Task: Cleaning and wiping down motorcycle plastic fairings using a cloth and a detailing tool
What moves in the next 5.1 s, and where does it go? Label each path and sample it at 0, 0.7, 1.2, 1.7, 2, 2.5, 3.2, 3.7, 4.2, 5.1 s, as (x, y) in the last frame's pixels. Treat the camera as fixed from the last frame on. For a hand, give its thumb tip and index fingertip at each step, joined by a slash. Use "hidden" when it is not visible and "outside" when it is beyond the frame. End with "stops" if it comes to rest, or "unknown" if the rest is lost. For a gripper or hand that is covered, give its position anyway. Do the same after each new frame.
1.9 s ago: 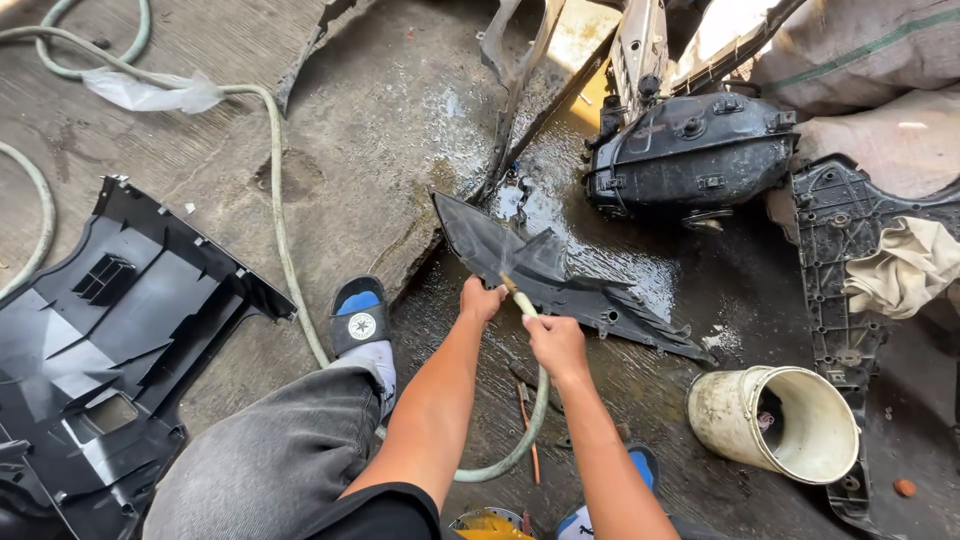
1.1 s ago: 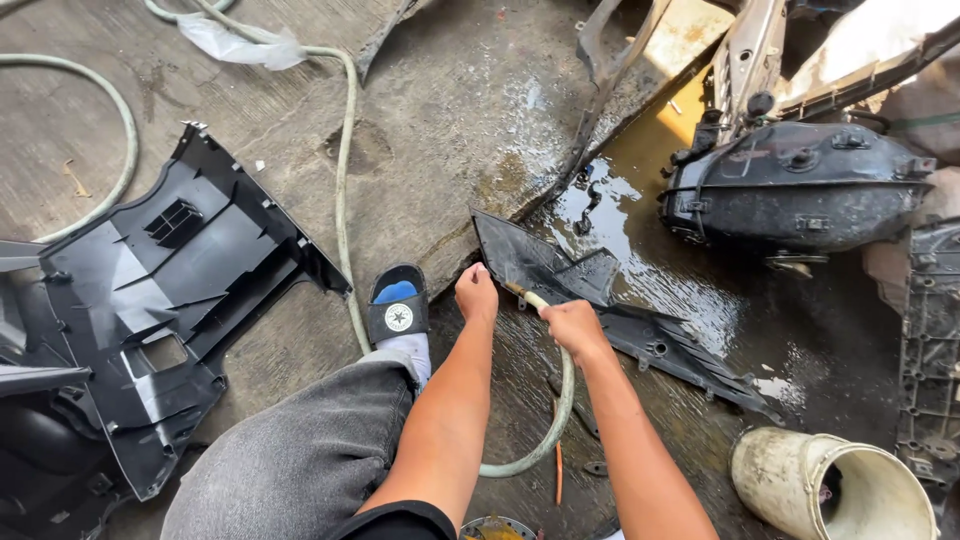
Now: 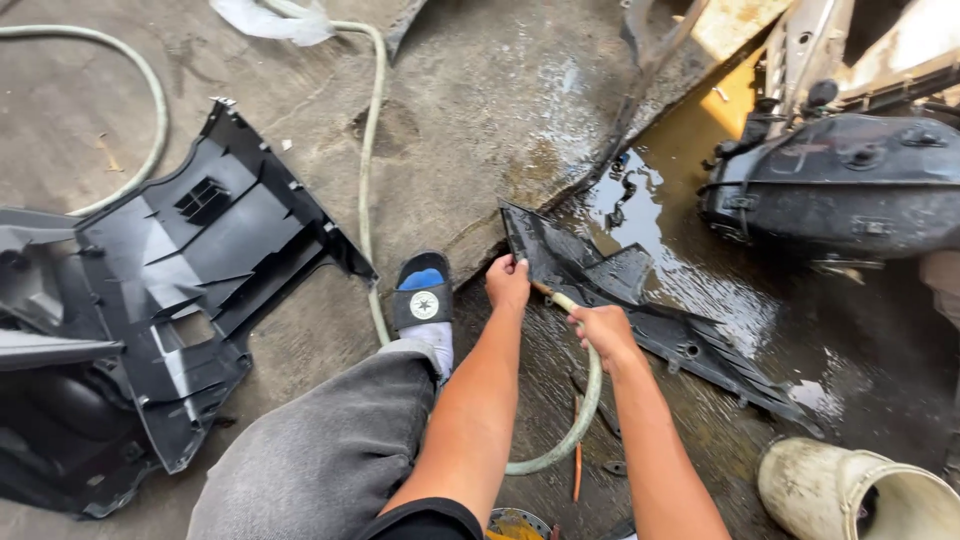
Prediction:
pale green hose with brass nozzle: (590, 405) (573, 409) (593, 405) (605, 435) (573, 447) (568, 453) (588, 467) (597, 463) (607, 460) (589, 491)
right hand: (576, 314)/(573, 323) (586, 307)/(583, 314) (639, 312)/(635, 316) (646, 352)/(640, 356) (589, 349)/(587, 352) (596, 367)/(591, 370) (632, 377)/(627, 381) (678, 394)/(665, 397) (709, 407)/(700, 405) (668, 428)/(656, 428)

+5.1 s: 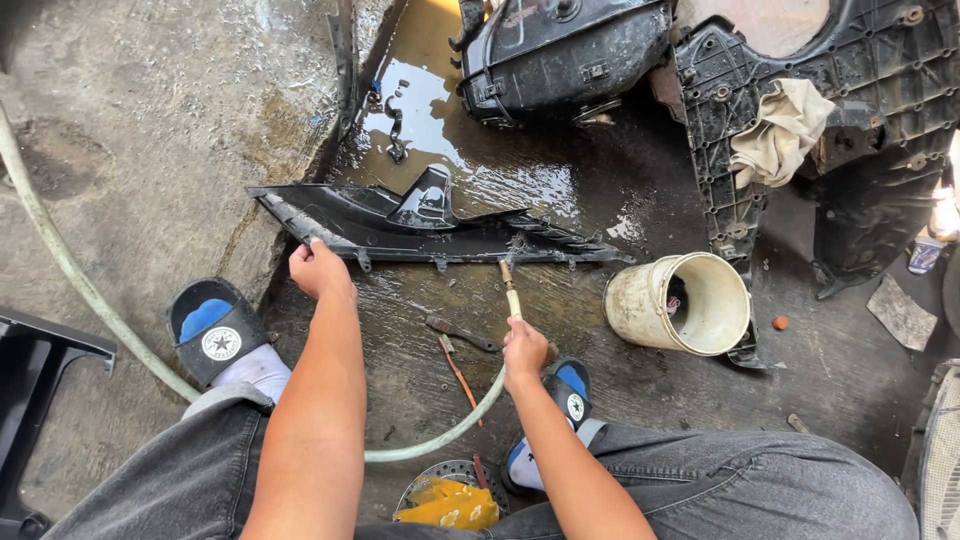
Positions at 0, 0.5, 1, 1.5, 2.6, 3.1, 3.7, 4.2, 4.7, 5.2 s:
long pointed black plastic fairing: (430, 234) (438, 241) (451, 244) (437, 235) stops
pale green hose with brass nozzle: (482, 408) (478, 416) (446, 404) (492, 389) (491, 395) (488, 400) (498, 375) (30, 241) stops
wide black ribbed plastic panel: (27, 397) (27, 397) (27, 397) (27, 397) (27, 397) (27, 397) (27, 397) (27, 397) (27, 397) outside
left hand: (316, 239)/(309, 242) (318, 245)/(311, 248) (315, 245)/(322, 248) (316, 249)/(304, 261) (475, 256)/(461, 262) (464, 269)/(453, 273) (511, 279)/(495, 270) (310, 202)/(302, 140) outside outside
right hand: (516, 318)/(508, 323) (487, 319)/(479, 335) (413, 309)/(418, 334) (544, 309)/(540, 312) (502, 309)/(497, 313) (488, 316)/(478, 321) (498, 300)/(498, 310) (442, 228)/(452, 206) (253, 327)/(246, 295) (137, 380)/(121, 351)

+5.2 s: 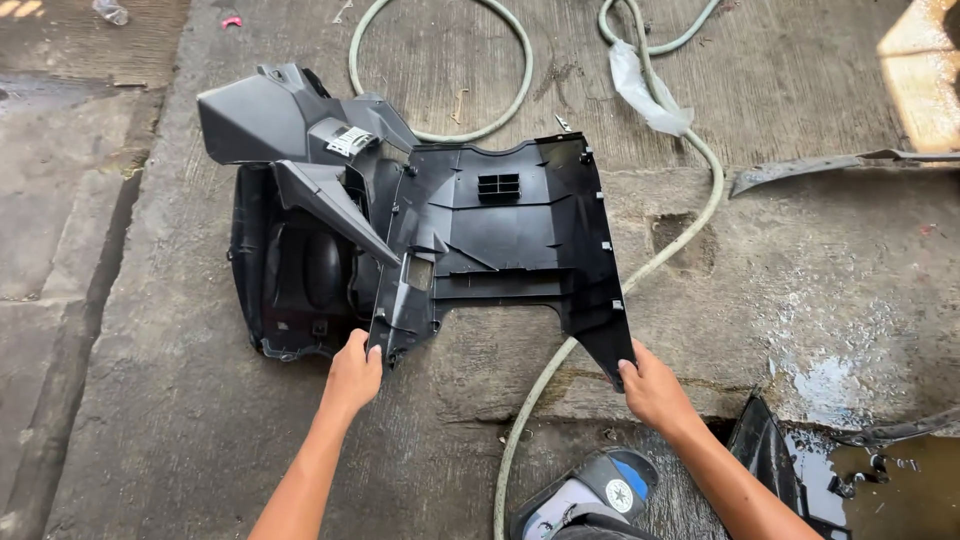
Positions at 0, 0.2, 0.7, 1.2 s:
wide black ribbed plastic panel: (502, 233) (505, 231) (503, 199) (511, 208)
left hand: (380, 350)/(371, 339) (382, 356)/(379, 346) (399, 318)/(378, 317) (394, 305)/(384, 308)
right hand: (620, 362)/(622, 339) (631, 360)/(625, 336) (630, 307)/(627, 287) (695, 326)/(681, 323)

